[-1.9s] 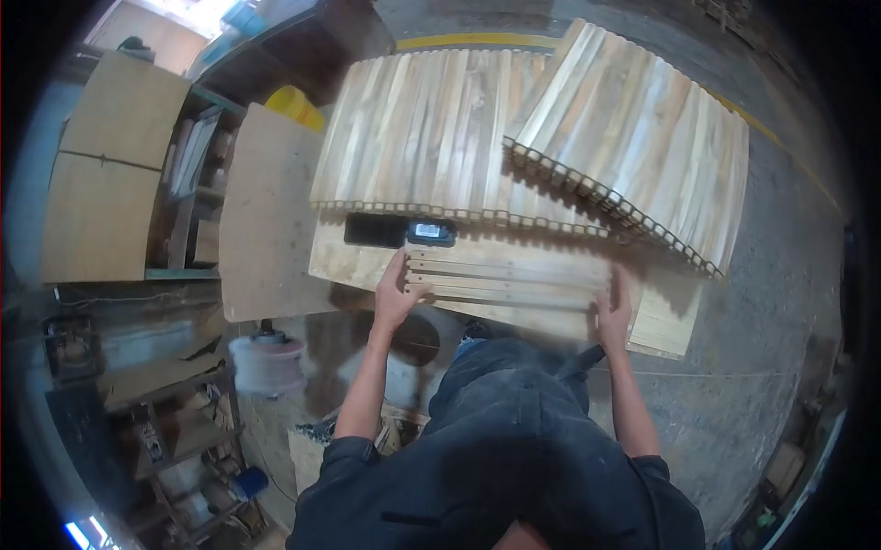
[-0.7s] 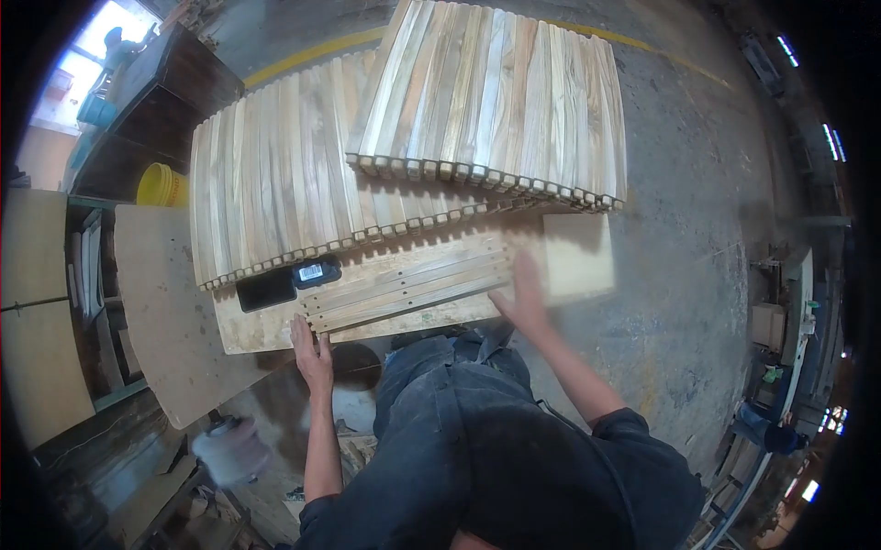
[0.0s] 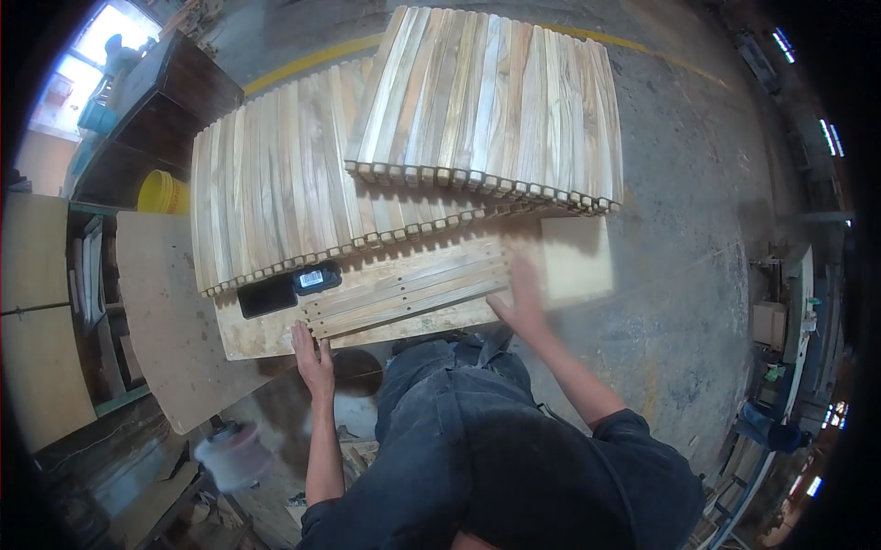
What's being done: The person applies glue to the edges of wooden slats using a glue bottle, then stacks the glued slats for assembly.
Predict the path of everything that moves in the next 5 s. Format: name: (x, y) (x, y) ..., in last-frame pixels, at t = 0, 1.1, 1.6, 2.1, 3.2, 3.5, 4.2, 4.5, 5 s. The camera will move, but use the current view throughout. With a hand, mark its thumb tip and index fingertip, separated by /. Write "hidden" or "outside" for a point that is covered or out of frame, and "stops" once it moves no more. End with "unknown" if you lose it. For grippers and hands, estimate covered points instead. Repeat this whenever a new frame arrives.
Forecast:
bundle of drilled wooden slats: (411, 286) (422, 284) (387, 219) (323, 96) (361, 86) (362, 85) (345, 101) (345, 101) hidden

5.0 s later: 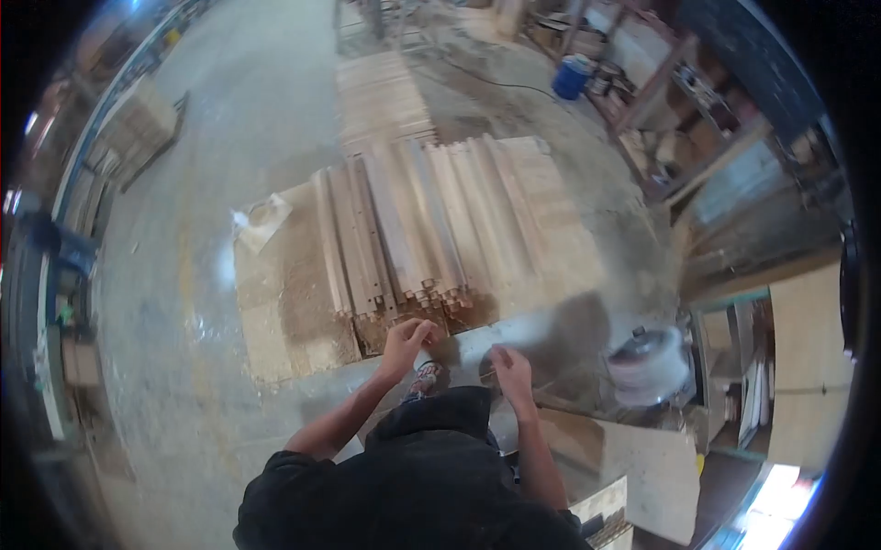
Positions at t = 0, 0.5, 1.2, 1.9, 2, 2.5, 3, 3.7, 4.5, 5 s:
pair of drilled wooden slats: (366, 234) (366, 234) (360, 224) (357, 222) (354, 223) (291, 287) (302, 292) stops
single drilled wooden slat: (330, 242) (330, 242) (330, 242) (330, 242) (330, 242) (330, 242) (330, 242) (273, 299) (285, 291) (287, 300)
left hand: (426, 323)/(435, 329) (348, 301)/(342, 299) (373, 291)/(361, 284) (386, 274)/(350, 241) (375, 274)/(341, 242) (315, 347)/(283, 320) (329, 326)/(306, 309) (283, 336)/(276, 339) (306, 294)/(270, 280) (284, 297)/(277, 292)
right hand: (493, 353)/(494, 348) (444, 326)/(445, 320) (385, 311)/(397, 297) (417, 277)/(430, 259) (417, 275)/(433, 257) (390, 288)/(405, 265) (370, 317)/(377, 307) (377, 364)/(384, 357) (411, 377)/(419, 369) (397, 363)/(405, 356)

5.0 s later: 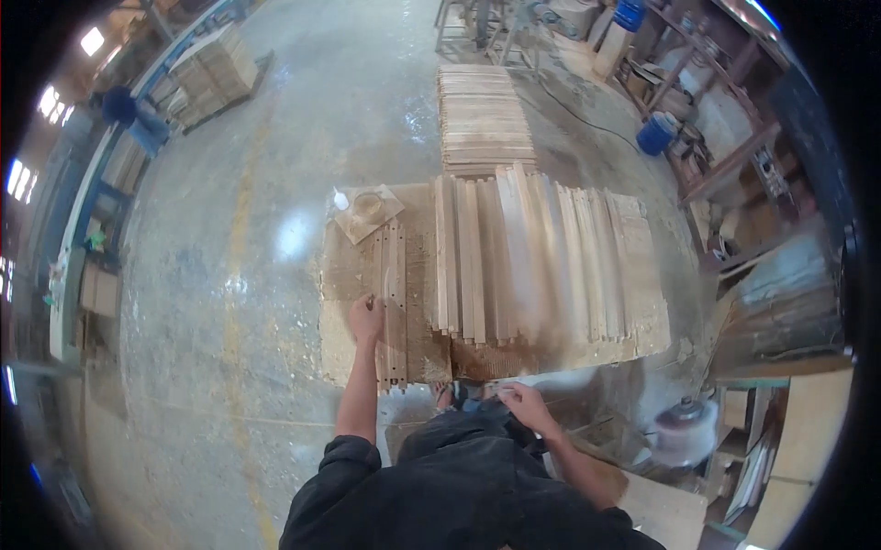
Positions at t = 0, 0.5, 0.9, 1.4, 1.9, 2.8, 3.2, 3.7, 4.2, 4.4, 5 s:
pair of drilled wooden slats: (396, 301) (396, 301) (396, 301) (396, 301) (423, 272) stops
single drilled wooden slat: (380, 301) (372, 303) (369, 294) (332, 304) (333, 296) (335, 293) (335, 293) (327, 292) stops
left hand: (379, 298)/(370, 290) (363, 263)/(358, 247) (362, 249)/(368, 235) (320, 270)/(321, 262) (325, 274)/(320, 265) (358, 209)/(357, 210) (356, 203)/(357, 204) (316, 265)/(317, 265) (321, 264)/(320, 260) stops
right hand: (499, 395)/(503, 388) (431, 345)/(434, 343) (368, 355)/(382, 348) (347, 341)/(355, 327) (408, 299)/(422, 265) (366, 256)/(377, 244) (365, 237)/(375, 226) (334, 208)/(337, 201) (327, 267)/(327, 254) stops

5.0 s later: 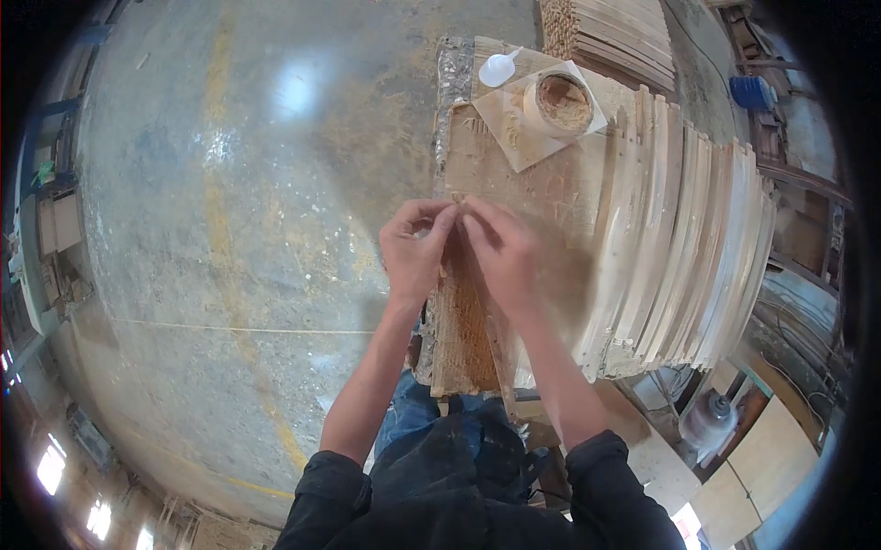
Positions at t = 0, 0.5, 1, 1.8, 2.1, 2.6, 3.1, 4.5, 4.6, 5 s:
right hand: (469, 221)/(472, 199) (466, 210)/(471, 199) (465, 209)/(470, 200) (470, 209)/(471, 199) (470, 209)/(472, 198) (467, 204)/(470, 199) (467, 207)/(471, 200) (508, 170)/(522, 154) (514, 132)/(539, 109) (484, 83)/(512, 56)

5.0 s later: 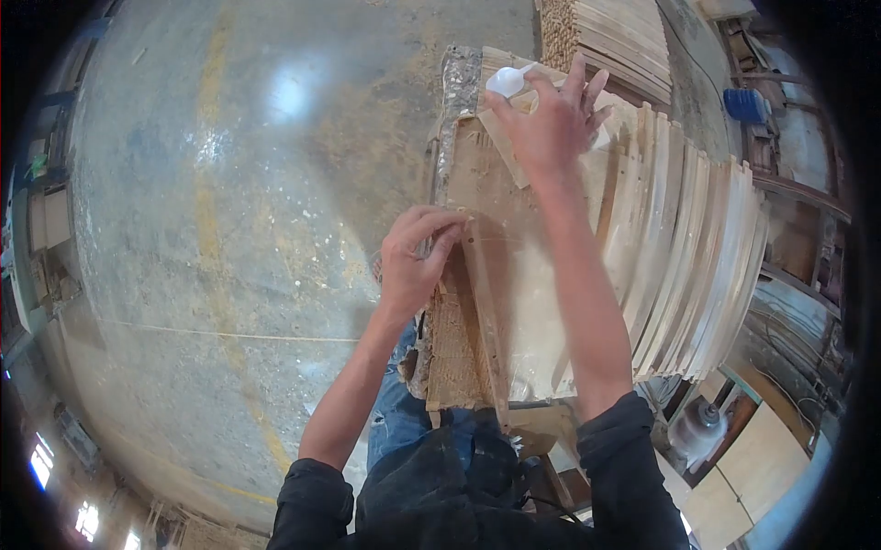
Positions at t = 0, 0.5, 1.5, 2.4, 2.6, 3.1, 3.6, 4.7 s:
small white glue bottle: (507, 82) (524, 156) (515, 275) stops
left hand: (454, 229)/(458, 219) (457, 229)/(458, 219) (454, 225)/(453, 219) (450, 224)/(450, 220) (448, 230)/(447, 219) (473, 267)/(438, 215) (473, 264)/(430, 211) (471, 265)/(429, 214)
right hand: (492, 96)/(521, 70) (506, 167)/(528, 141) (508, 292)/(523, 263) (511, 290)/(526, 259) (513, 288)/(528, 259) (513, 288)/(529, 259) (508, 281)/(521, 256) (504, 279)/(519, 258)

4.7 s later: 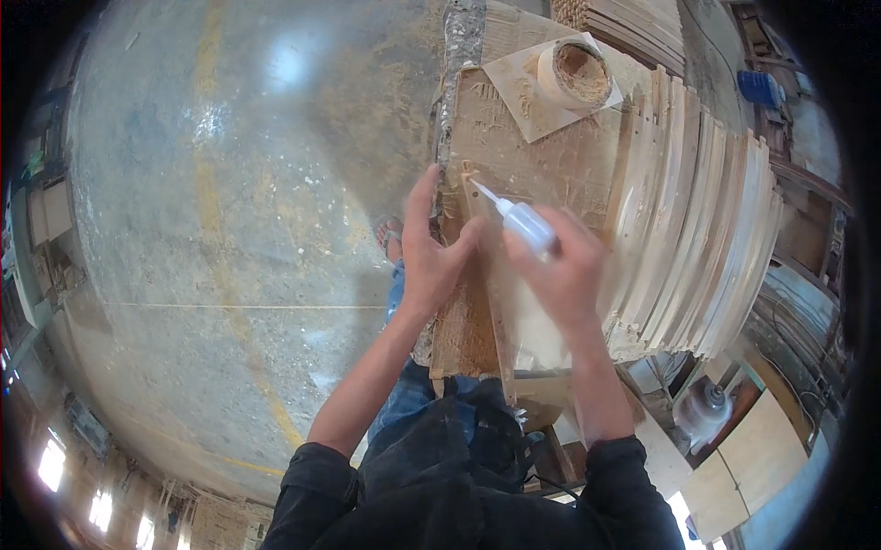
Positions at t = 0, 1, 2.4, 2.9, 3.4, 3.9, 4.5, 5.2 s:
small white glue bottle: (527, 225) (523, 225) (523, 224) (524, 229) (541, 222) (582, 189) (580, 194) (536, 257)
right hand: (511, 237)/(527, 214) (507, 235)/(524, 213) (506, 233)/(522, 211) (508, 239)/(523, 215) (526, 237)/(536, 209) (562, 200)/(584, 181) (564, 204)/(585, 185) (523, 271)/(541, 244)

